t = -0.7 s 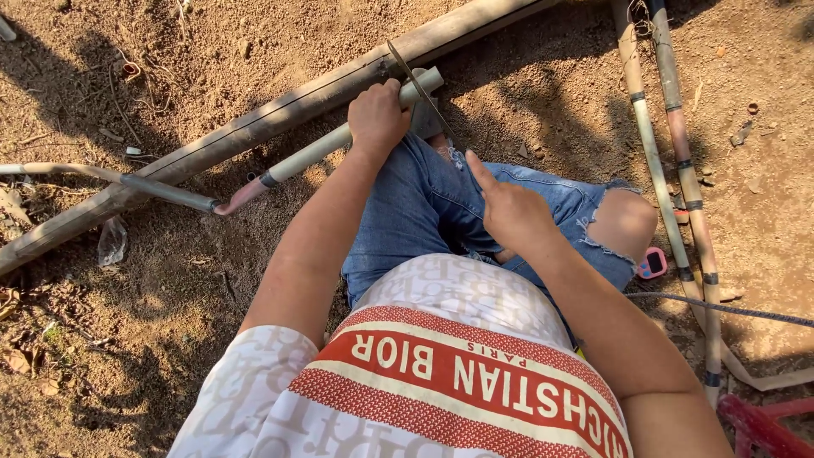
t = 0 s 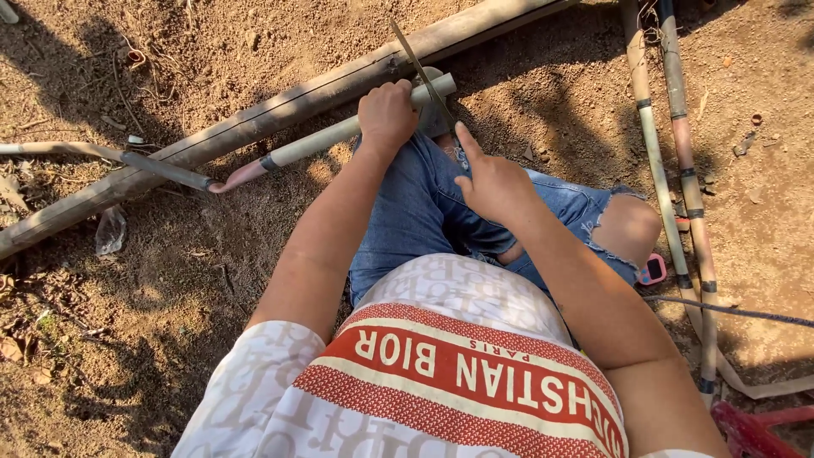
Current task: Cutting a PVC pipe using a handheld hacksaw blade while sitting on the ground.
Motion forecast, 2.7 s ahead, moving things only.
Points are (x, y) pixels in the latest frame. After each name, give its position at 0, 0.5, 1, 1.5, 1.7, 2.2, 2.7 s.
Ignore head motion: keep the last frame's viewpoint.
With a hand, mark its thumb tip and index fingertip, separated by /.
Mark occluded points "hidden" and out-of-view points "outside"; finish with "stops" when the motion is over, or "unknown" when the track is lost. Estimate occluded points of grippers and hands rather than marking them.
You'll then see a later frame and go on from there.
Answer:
hacksaw blade: (426, 81) (435, 94) (438, 100) (445, 120) (430, 93) (438, 100) (451, 123)
right hand: (465, 180)/(465, 123) (468, 204)/(477, 144) (468, 210)/(480, 152) (470, 228)/(485, 169) (453, 204)/(465, 144) (468, 208)/(482, 149) (475, 225)/(488, 167)

